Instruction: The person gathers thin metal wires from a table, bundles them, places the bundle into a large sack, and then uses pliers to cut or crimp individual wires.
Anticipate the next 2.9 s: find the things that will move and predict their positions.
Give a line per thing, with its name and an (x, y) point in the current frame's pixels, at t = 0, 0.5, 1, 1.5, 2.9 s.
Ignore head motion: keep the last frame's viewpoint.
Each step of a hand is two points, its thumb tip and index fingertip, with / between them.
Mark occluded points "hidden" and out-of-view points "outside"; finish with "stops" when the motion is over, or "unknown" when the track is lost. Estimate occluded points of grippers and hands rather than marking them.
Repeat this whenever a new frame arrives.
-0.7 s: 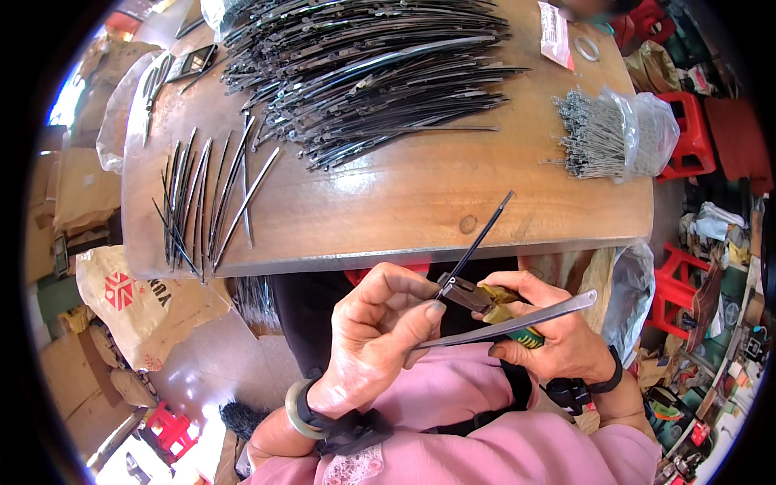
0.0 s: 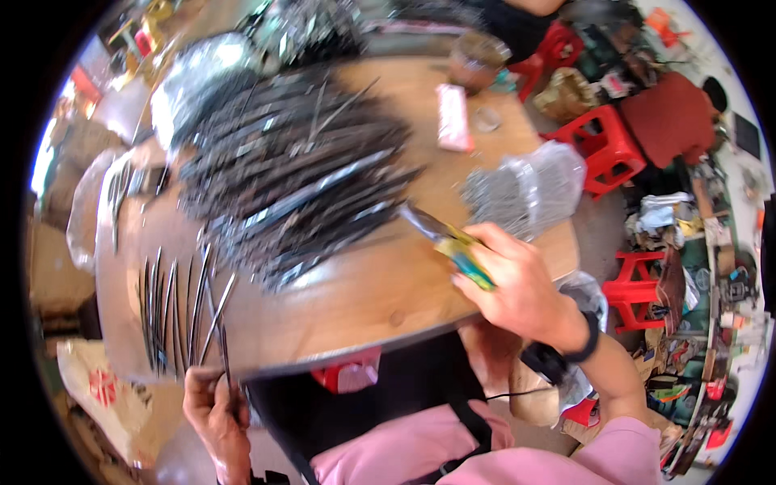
yellow and green handled pliers: (449, 242) (432, 216) (612, 257) (545, 272) (407, 342)
black hinged metal rib: hidden hidden hidden (281, 259) (391, 325)
thin silver wire: hidden hidden (545, 283) (452, 330) (408, 377)
left hand: (225, 377)/(222, 379) (253, 309)/(248, 294) (275, 250)/(273, 241) (257, 343)/(266, 342) (380, 413)/(384, 396)
right hand: (457, 290)/(456, 264) (470, 238)/(471, 227) (542, 290)/(555, 273) (533, 299)/(527, 290) (445, 355)/(435, 345)

